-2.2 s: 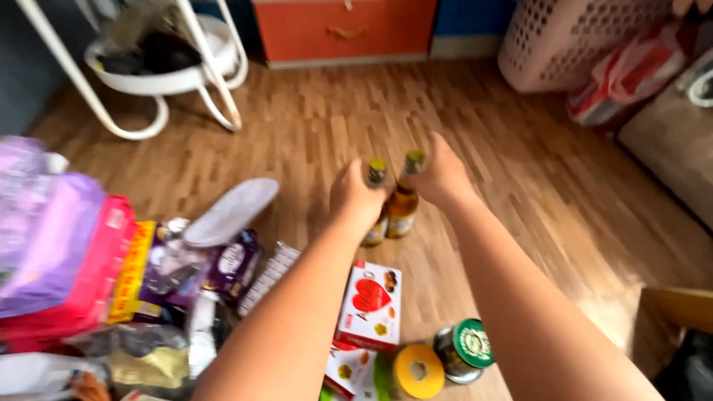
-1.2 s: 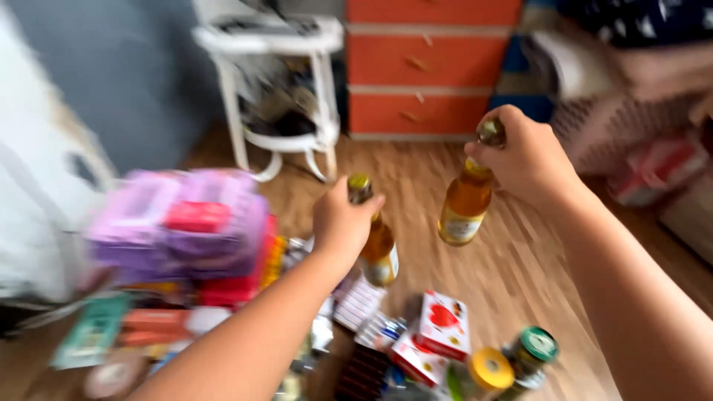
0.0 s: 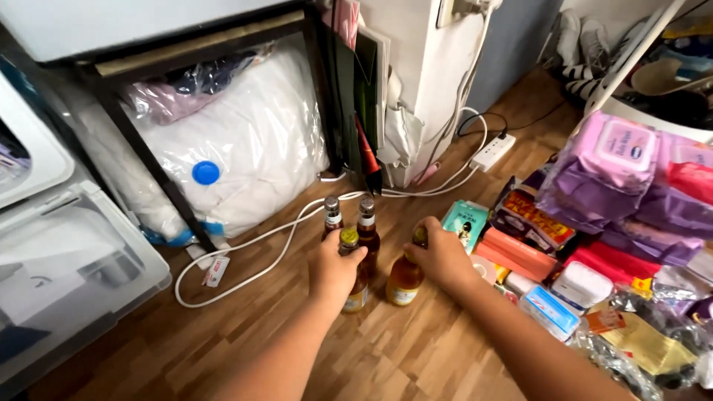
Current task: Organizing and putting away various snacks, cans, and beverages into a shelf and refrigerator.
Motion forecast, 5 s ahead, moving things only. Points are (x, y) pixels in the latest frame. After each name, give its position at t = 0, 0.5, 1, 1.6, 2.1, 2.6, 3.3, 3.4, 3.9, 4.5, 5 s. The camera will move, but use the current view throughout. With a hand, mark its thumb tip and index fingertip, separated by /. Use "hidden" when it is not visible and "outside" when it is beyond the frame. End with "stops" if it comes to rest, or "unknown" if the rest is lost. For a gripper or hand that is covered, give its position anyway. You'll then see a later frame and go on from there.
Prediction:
amber beer bottle with yellow cap: (353, 276) (367, 273) (392, 274) stops
amber beer bottle with yellow cap: (407, 275) (398, 272) (413, 307) stops
left hand: (366, 249)/(349, 236) (375, 250)/(359, 241) (470, 250)/(470, 204) outside outside outside outside outside outside unknown
right hand: (405, 248)/(421, 229) (391, 246)/(408, 225) (491, 238)/(520, 198) outside outside outside outside outside outside unknown

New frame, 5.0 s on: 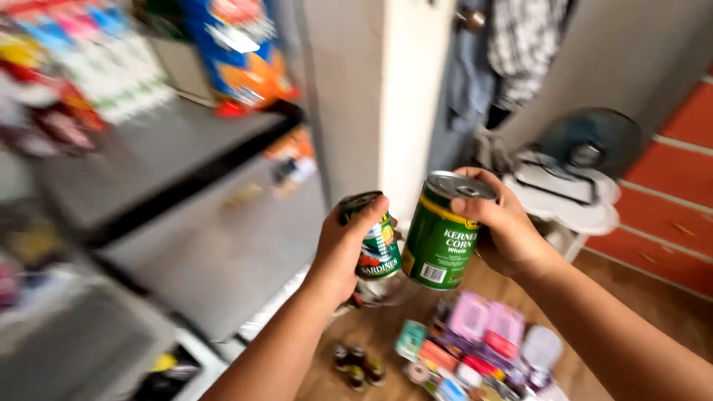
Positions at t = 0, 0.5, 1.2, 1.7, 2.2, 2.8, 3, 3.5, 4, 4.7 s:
small green sardine can: (372, 237) (168, 160) (100, 120) (92, 104) (89, 95) (92, 101) (92, 97) (87, 85) (31, 49) (60, 57)
green kernel corn can: (446, 231) (227, 125) (131, 102) (100, 91) (109, 77) (116, 80) (117, 76) (111, 74) (120, 63) (120, 63)
dark red supplement bottle with white cap: (61, 125) (61, 125) (61, 125) (61, 125) (61, 125) (61, 125) (61, 125) (61, 125) (13, 116) (104, 63)
left hand: (381, 202)/(380, 202) (169, 134)/(159, 119) (105, 111)/(86, 97) (96, 100)/(81, 91) (92, 94)/(80, 89) (89, 108)/(86, 91) (92, 100)/(87, 85) (81, 82)/(84, 79) outside (63, 65)/(63, 61)
right hand: (463, 200)/(451, 175) (208, 102)/(238, 68) (108, 100)/(148, 71) (96, 101)/(109, 58) (91, 82)/(107, 48) (128, 70)/(95, 55) (132, 63)/(92, 52) (126, 64)/(94, 48) outside/(0, 60) (82, 53)/(99, 34)

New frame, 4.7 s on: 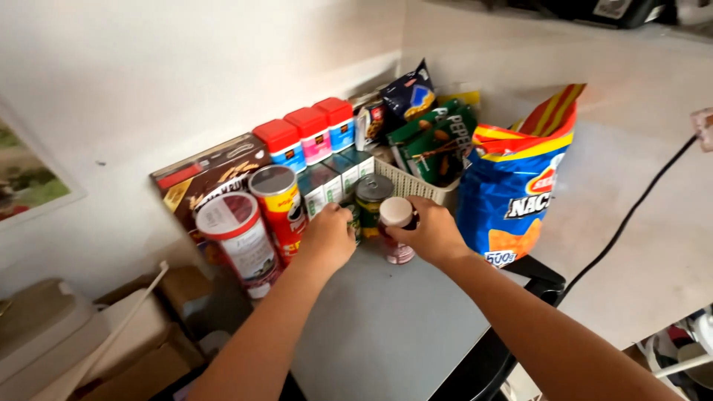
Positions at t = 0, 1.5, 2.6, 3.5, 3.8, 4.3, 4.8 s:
dark red supplement bottle with white cap: (397, 231) (347, 150) stops
left hand: (351, 228)/(348, 222) (366, 208)/(366, 188) outside outside outside outside outside
right hand: (389, 230)/(401, 204) (378, 183)/(393, 150) outside outside outside outside outside

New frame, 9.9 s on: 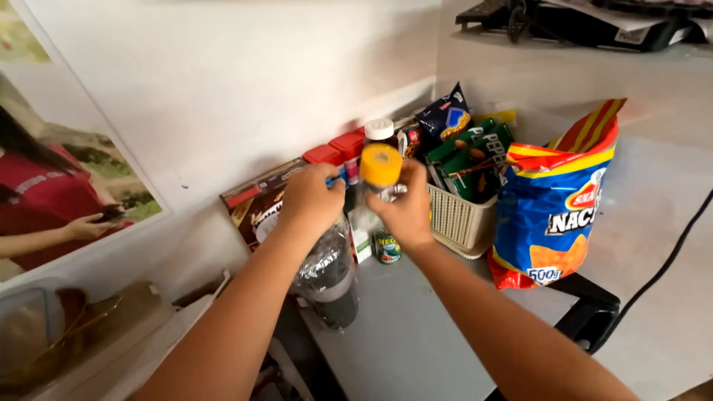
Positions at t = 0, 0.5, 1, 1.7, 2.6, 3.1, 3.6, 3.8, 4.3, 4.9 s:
clear jar with yellow lid: (381, 178) (350, 156) (353, 154) (337, 158) stops
left hand: (342, 180)/(336, 172) (338, 166)/(341, 135) (347, 171)/(347, 137) (494, 298)/(489, 251) outside outside outside unknown
right hand: (367, 193)/(401, 161) (349, 182)/(366, 162) (365, 199)/(378, 182) (521, 333)/(539, 292) unknown

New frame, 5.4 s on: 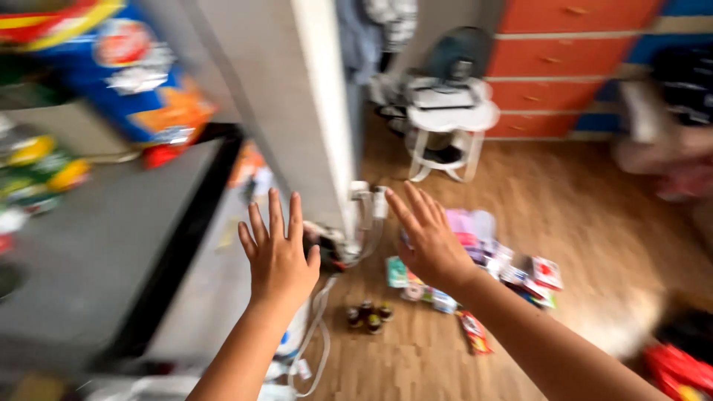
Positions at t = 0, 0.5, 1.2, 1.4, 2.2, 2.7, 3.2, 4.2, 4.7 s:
gray mini fridge door: (212, 262) (212, 262) (222, 247) (236, 242) (354, 193) (361, 162) (345, 149) (349, 139) (354, 128)
left hand: (316, 249)/(295, 195) (179, 297)/(146, 266) (175, 293)/(163, 261) (204, 292)/(189, 257) (380, 193)/(383, 158) (383, 153)/(389, 121) (377, 136)/(381, 101) (381, 122)/(384, 88) (374, 163)/(370, 131)
right hand: (400, 240)/(389, 190) (226, 296)/(178, 267) (223, 296)/(184, 281) (254, 275)/(218, 277) (413, 195)/(394, 164) (424, 151)/(406, 116) (415, 129)/(396, 94) (417, 118)/(399, 79) (434, 156)/(414, 123)

